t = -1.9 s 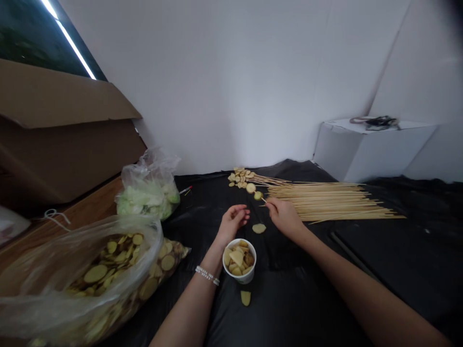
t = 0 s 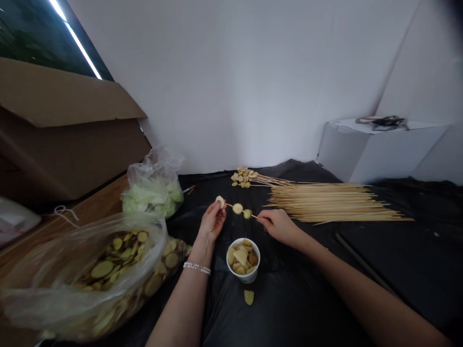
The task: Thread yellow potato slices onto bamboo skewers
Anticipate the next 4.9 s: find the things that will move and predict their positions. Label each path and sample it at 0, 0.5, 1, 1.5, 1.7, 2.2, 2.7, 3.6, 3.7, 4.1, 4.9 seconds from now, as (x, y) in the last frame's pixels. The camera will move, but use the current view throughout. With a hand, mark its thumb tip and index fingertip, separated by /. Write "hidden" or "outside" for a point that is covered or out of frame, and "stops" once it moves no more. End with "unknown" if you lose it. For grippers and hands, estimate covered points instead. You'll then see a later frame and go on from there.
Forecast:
left hand: (220, 203)/(219, 202) (221, 203)/(219, 202) (221, 203)/(220, 203) (224, 204)/(221, 204) (224, 205)/(222, 205) (225, 204)/(223, 205) (223, 202)/(223, 204) (229, 204)/(227, 206) (229, 203)/(226, 206) (227, 204)/(224, 204) (220, 204)/(218, 204)

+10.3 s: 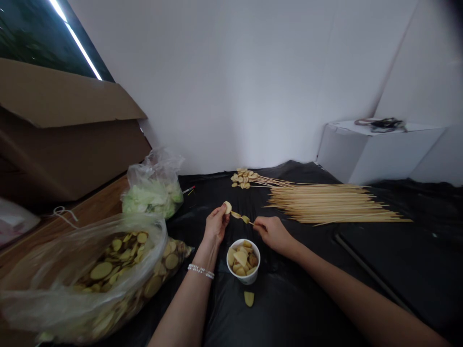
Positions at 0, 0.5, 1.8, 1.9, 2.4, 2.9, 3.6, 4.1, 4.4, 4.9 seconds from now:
bamboo skewer with potato slices: (247, 221) (247, 218) (254, 172) stops
pale yellow potato slice: (227, 207) (228, 204) (239, 167) stops
bamboo skewer: hidden hidden hidden hidden hidden hidden (278, 202) (270, 236) (266, 240) (266, 240)
left hand: (227, 204)/(226, 208) (225, 201)/(230, 204) (247, 213)/(246, 213) (247, 214)/(246, 213) (247, 214)/(247, 212) (250, 215)/(250, 218) stops
right hand: (255, 226)/(255, 234) (254, 225)/(255, 233) (267, 178)/(265, 177) (266, 178)/(265, 178) (267, 176)/(265, 174) (277, 200)/(276, 203) (265, 205)/(261, 201) (245, 258)/(242, 253) (244, 255)/(245, 254) (239, 253)/(236, 257)

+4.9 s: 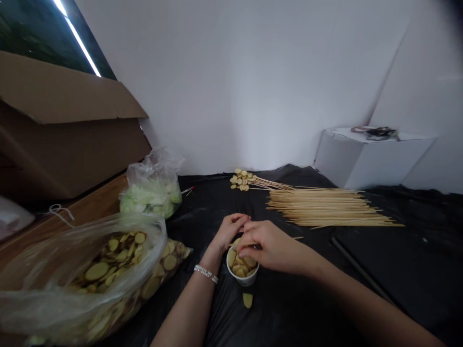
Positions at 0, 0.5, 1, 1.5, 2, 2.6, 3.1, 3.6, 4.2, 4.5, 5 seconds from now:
bamboo skewer: (266, 242) (261, 253) (280, 222) (276, 223) (278, 223) (270, 238) (286, 217) (286, 228) (285, 228) (286, 233) (282, 228)
small yellow potato slice: hidden hidden (255, 228) (245, 215) (247, 215) (241, 212) (235, 208) (235, 209) (235, 209) (237, 210) (232, 208)
left hand: (248, 217)/(249, 219) (249, 217)/(250, 218) (254, 226)/(255, 218) (248, 218)/(244, 215) (245, 215)/(243, 215) (242, 212)/(239, 211) (235, 209)/(234, 206) (235, 209)/(234, 207) (236, 209)/(234, 209) (239, 210)/(237, 209) (234, 209)/(232, 207)
right hand: (240, 254)/(237, 258) (245, 263)/(244, 268) (255, 219)/(255, 221) (247, 221)/(253, 216) (251, 218)/(254, 216) (242, 259)/(244, 255) (258, 212)/(258, 217) (257, 218)/(254, 217) (259, 220)/(253, 217) (257, 220)/(255, 223) (258, 219)/(258, 221)

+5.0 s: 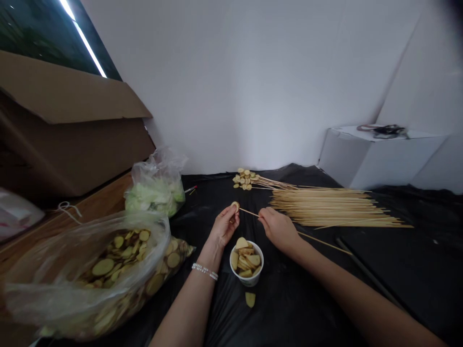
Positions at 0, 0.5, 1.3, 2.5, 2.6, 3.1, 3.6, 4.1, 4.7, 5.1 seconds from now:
bamboo skewer: (285, 227) (286, 229) (289, 230) (290, 233) (289, 236) (288, 231) (283, 230) (283, 232) (286, 231) (284, 228)
left hand: (236, 208)/(235, 206) (238, 208)/(237, 207) (241, 210)/(240, 210) (245, 212)/(245, 211) (246, 212)/(246, 211) (244, 210)/(243, 210) stops

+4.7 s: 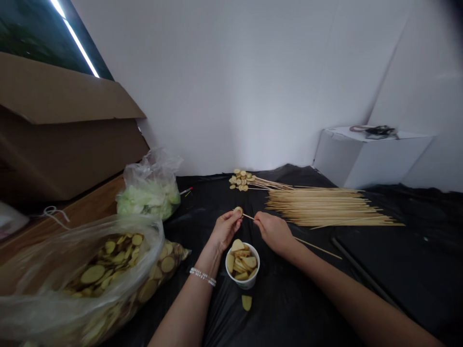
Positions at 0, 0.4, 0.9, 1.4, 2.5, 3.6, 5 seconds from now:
right hand: (256, 221)/(256, 223) (257, 220)/(258, 223) (258, 220)/(256, 224) (255, 222)/(255, 228) (258, 221)/(259, 224) (258, 221)/(254, 225) (263, 228)/(258, 229)

